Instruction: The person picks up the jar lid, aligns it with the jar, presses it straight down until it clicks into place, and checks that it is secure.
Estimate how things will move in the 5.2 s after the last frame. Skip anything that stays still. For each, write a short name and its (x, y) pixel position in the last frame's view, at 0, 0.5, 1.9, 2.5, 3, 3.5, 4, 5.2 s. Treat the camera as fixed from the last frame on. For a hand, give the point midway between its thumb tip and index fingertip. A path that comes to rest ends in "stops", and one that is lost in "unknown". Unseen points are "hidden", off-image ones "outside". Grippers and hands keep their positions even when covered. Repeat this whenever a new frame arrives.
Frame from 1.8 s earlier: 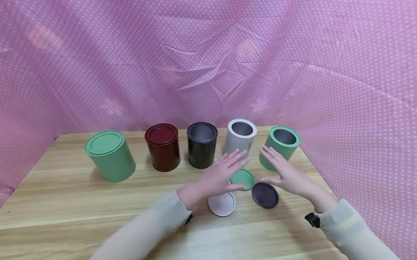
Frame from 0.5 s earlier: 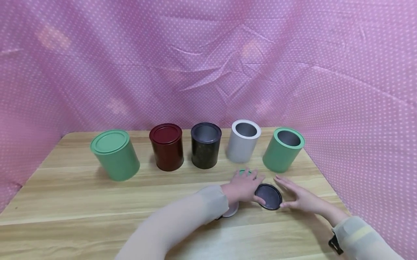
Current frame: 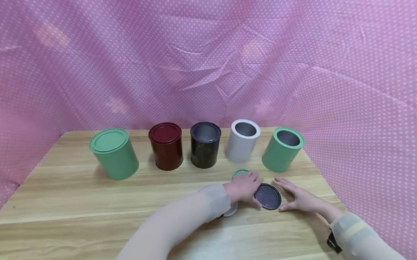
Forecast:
dark purple jar lid: (268, 196) (268, 196) (269, 195) (269, 192) (270, 189) (270, 185) (268, 179) (238, 153)
left hand: (260, 193) (260, 196) (260, 193) (260, 191) (261, 189) (262, 182) (259, 176) (228, 151)
right hand: (273, 195) (272, 198) (271, 194) (272, 192) (272, 189) (272, 184) (270, 178) (242, 153)

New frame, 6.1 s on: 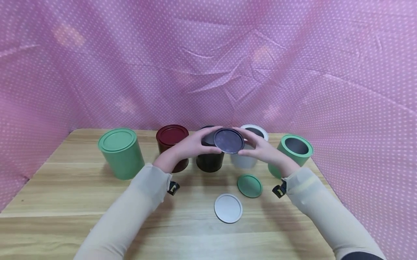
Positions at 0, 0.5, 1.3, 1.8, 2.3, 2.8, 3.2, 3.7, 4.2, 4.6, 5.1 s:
dark purple jar lid: (229, 141) (221, 134) (217, 135) (214, 135) (213, 135) (212, 135) (213, 136) stops
left hand: (219, 139) (212, 133) (208, 134) (205, 133) (206, 134) (204, 133) (204, 135) stops
right hand: (232, 140) (224, 133) (220, 134) (217, 134) (216, 134) (215, 134) (215, 135) stops

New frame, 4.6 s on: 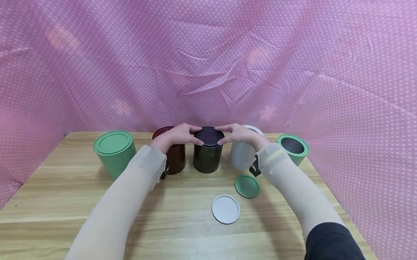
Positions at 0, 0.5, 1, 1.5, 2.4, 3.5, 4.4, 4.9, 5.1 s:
left hand: (200, 136) (201, 137) (201, 138) (203, 136) (212, 149) (219, 191) (219, 205) stops
right hand: (213, 135) (214, 137) (214, 137) (214, 136) (225, 146) (228, 187) (230, 206) stops

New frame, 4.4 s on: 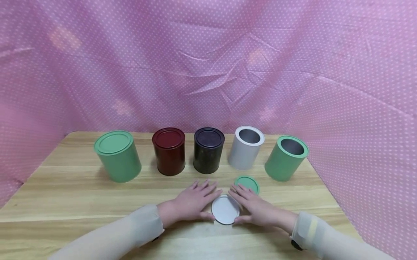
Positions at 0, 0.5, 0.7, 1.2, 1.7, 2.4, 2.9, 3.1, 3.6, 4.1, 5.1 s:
white jar lid: (225, 209) (225, 209) (225, 209) (225, 209) (226, 209) (222, 207) (223, 204) (224, 202) (230, 198) (237, 185) (252, 150)
left hand: (216, 203) (216, 204) (216, 204) (215, 206) (216, 206) (212, 204) (213, 201) (214, 200) (221, 195) (227, 181) (239, 146)
right hand: (227, 205) (228, 205) (228, 204) (230, 207) (230, 207) (226, 205) (227, 202) (228, 201) (234, 197) (242, 184) (256, 151)

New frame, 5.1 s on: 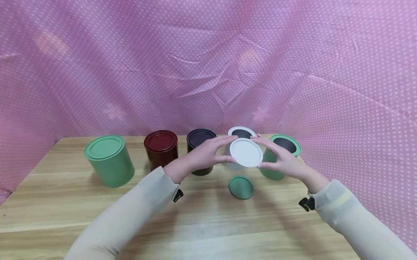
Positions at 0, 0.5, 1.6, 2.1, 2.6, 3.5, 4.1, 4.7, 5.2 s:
white jar lid: (246, 152) (252, 142) (248, 131) (244, 133) (244, 135) stops
left hand: (233, 149) (240, 139) (238, 129) (235, 130) (235, 133) (235, 135) stops
right hand: (251, 153) (256, 142) (252, 131) (248, 131) (248, 133) (248, 137) stops

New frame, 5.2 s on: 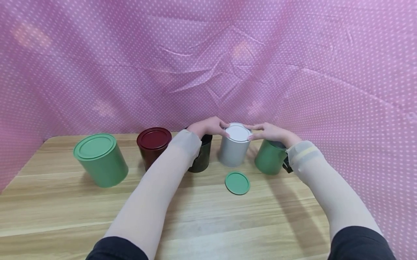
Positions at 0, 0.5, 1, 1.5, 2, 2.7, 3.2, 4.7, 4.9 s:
left hand: (227, 131) (226, 130) (225, 129) (227, 127) (233, 125) (233, 144) (234, 162) (228, 181) (227, 181)
right hand: (243, 132) (242, 131) (240, 130) (242, 125) (247, 123) (249, 142) (244, 161) (237, 179) (237, 179)

